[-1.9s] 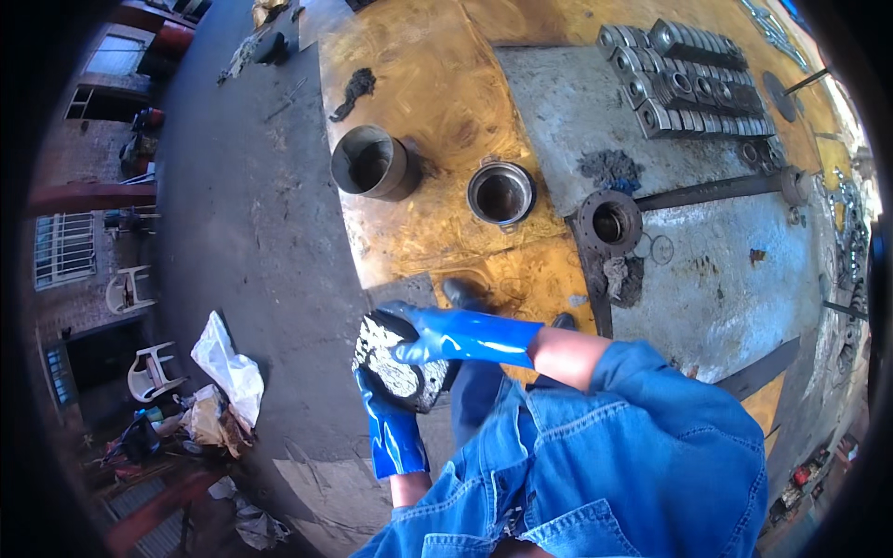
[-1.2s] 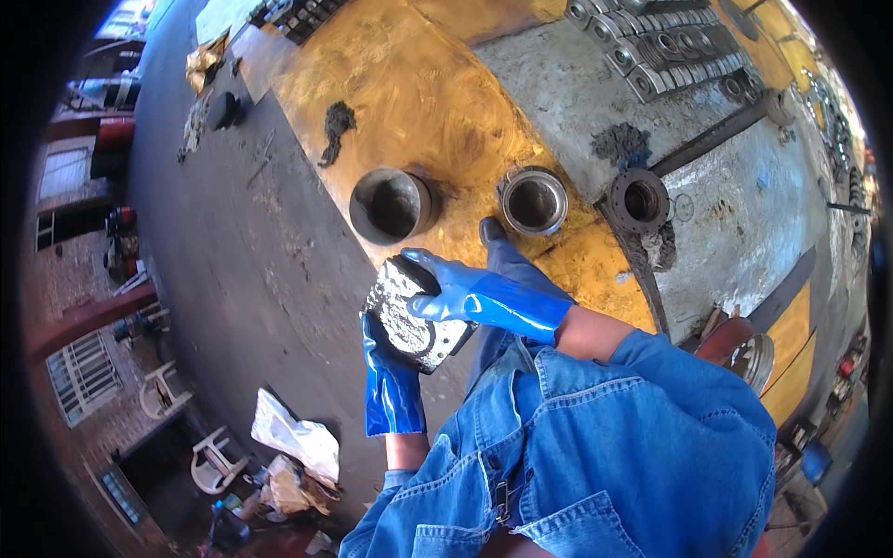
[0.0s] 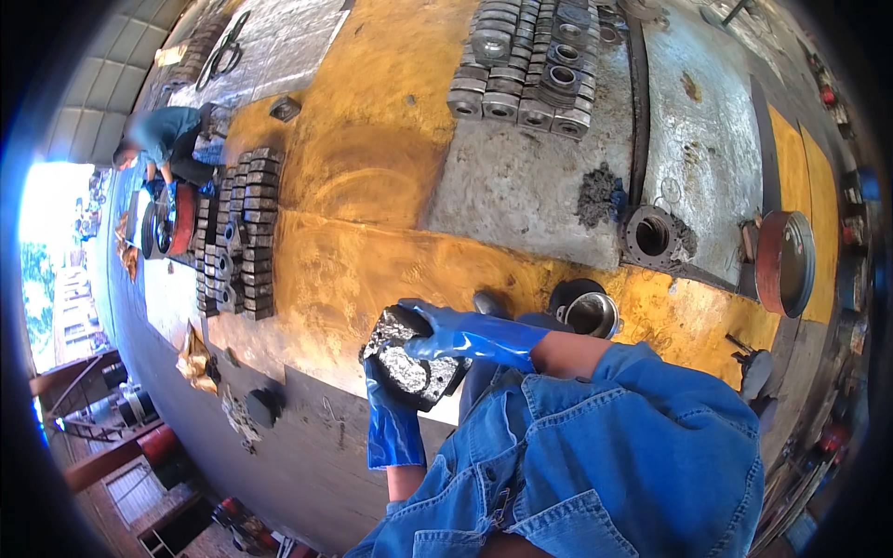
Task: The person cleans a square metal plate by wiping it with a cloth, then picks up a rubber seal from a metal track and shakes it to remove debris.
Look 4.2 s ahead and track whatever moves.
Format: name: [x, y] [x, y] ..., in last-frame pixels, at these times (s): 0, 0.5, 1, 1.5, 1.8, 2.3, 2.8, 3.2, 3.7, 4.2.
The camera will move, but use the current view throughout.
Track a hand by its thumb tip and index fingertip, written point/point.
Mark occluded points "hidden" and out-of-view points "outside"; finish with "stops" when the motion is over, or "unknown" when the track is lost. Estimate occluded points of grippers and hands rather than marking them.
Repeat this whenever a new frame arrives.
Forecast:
greasy square metal plate: [413, 359] [424, 189] [485, 77] [483, 47] [460, 63] [471, 82] [482, 77] [482, 79] [484, 70] [480, 85]
left hand: [371, 359]/[390, 337] [379, 196]/[407, 195] [456, 98]/[468, 113] [477, 57]/[480, 71] [459, 71]/[457, 83] [451, 95]/[458, 106] [459, 88]/[471, 86] [460, 87]/[471, 90] [462, 84]/[469, 82] [461, 86]/[464, 90]
right hand: [411, 352]/[404, 308] [424, 179]/[430, 171] [497, 74]/[497, 91] [505, 55]/[504, 70] [483, 77]/[479, 88] [481, 89]/[481, 97] [493, 88]/[496, 92] [498, 90]/[498, 94] [506, 81]/[508, 90] [511, 85]/[507, 90]

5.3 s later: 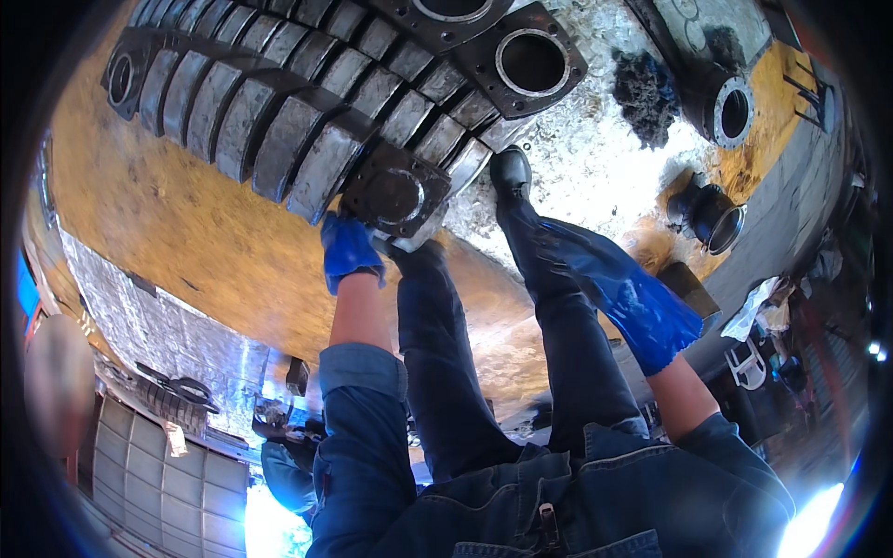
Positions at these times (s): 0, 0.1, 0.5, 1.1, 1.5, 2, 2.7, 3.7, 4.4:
left hand: [336, 214]/[341, 205] [319, 221]/[334, 204] [300, 326]/[322, 299] [312, 420]/[308, 349] [254, 412]/[262, 353] unknown
right hand: [573, 259]/[561, 242] [575, 255]/[562, 236] [619, 259]/[593, 218] [766, 312]/[755, 261] [789, 344]/[776, 315] [846, 321]/[846, 300] unknown

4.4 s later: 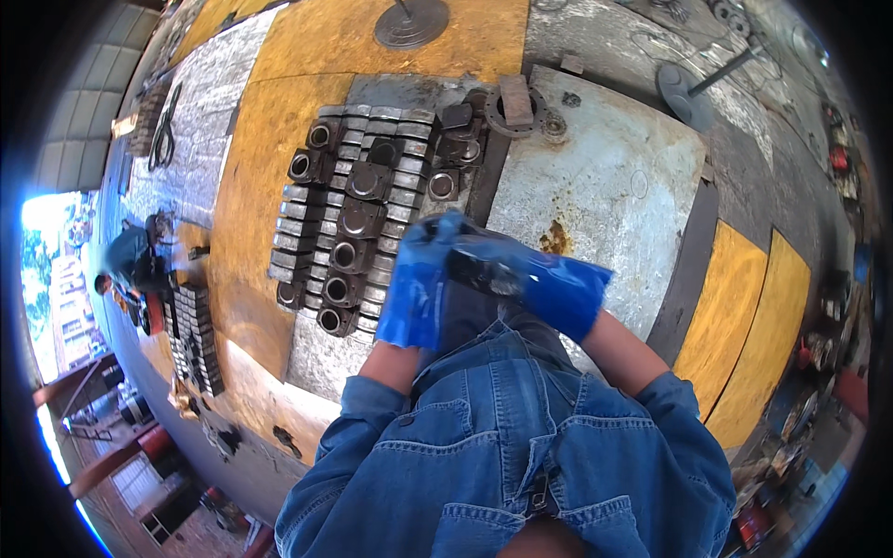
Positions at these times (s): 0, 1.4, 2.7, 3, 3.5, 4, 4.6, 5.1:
left hand: [452, 217]/[459, 221] [354, 308]/[352, 299] [401, 238]/[416, 235] [391, 199]/[403, 199] [375, 166]/[381, 167] [358, 152]/[360, 152] [352, 165]/[343, 165] [352, 178]/[342, 177]
right hand: [515, 259]/[491, 244] [544, 204]/[550, 216] [434, 148]/[431, 149] [447, 141]/[450, 147] [447, 132]/[442, 131] [394, 135]/[391, 136] [409, 103]/[412, 101] [471, 115]/[468, 118]

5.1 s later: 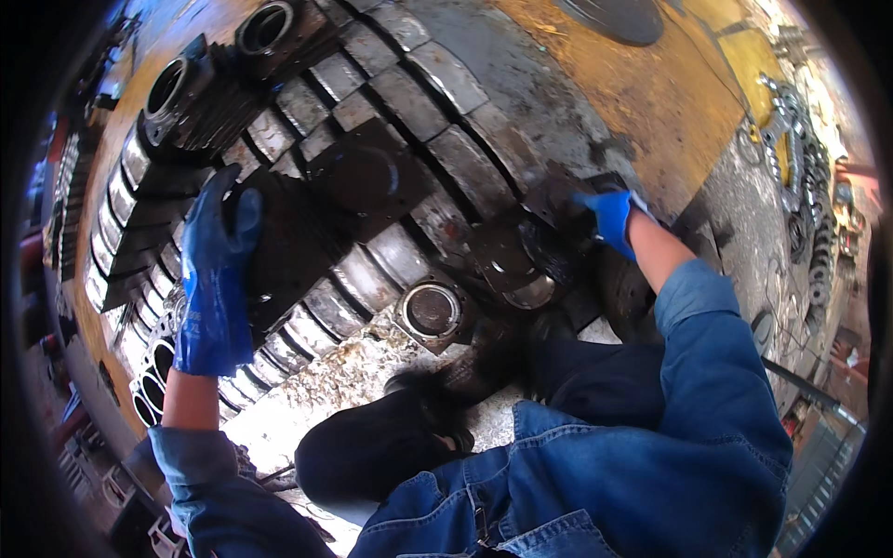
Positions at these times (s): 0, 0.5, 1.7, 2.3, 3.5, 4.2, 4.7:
dark square metal plate: [561, 199] [564, 192] [376, 169] [361, 179] stops
right hand: [580, 208]/[567, 202] [596, 211]/[582, 183] [408, 139]/[432, 108] [354, 156]/[373, 105] [340, 153]/[349, 122] [364, 112]/[369, 99] [583, 199]/[585, 195]

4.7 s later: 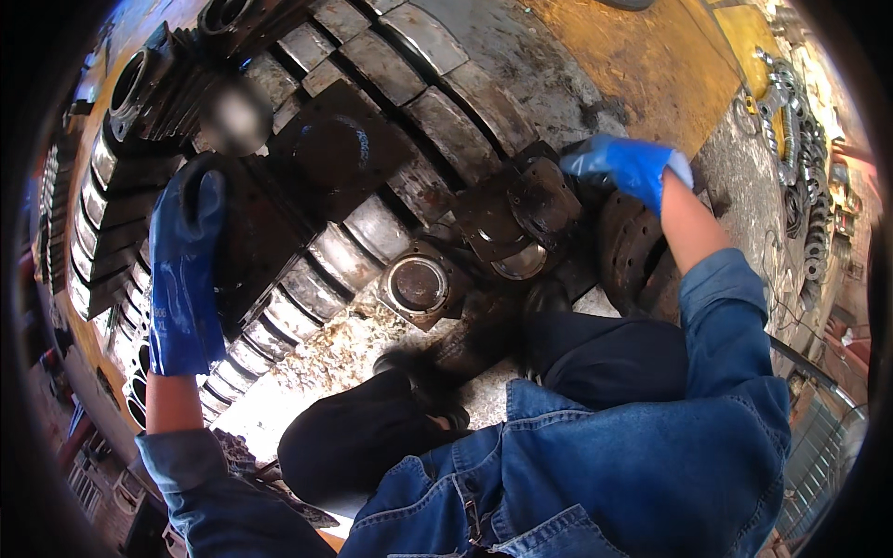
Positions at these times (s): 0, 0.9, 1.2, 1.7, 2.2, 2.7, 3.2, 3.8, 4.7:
rusty square metal plate: [544, 199] [543, 195] [533, 186] [589, 134] [344, 140] [345, 146] [341, 145] [332, 146] [332, 146]
right hand: [573, 163]/[574, 160] [558, 185]/[551, 199] [568, 187]/[562, 176] [622, 134]/[621, 139] [392, 119]/[399, 125] [388, 100]/[411, 88] [347, 125]/[376, 99] [540, 183]/[536, 184] [520, 230]/[535, 232]

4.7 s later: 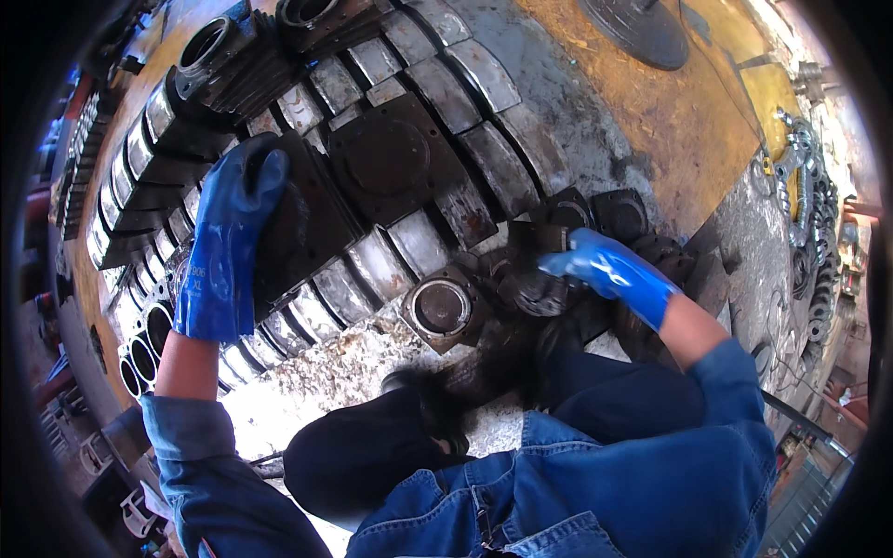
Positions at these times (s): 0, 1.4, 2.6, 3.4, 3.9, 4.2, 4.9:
square metal plate with round boss: [537, 261] [396, 157] [393, 148] [393, 148] [393, 148] hidden hidden
square metal plate with shiny ring: [541, 296] [541, 296] [541, 296] [564, 289] [431, 78] [364, 149] [402, 144]
right hand: [553, 266]/[565, 271] [447, 209]/[431, 111] [562, 266]/[559, 242] [583, 304]/[580, 294] [467, 100]/[482, 82] [376, 140]/[393, 118] [429, 107]/[432, 94]

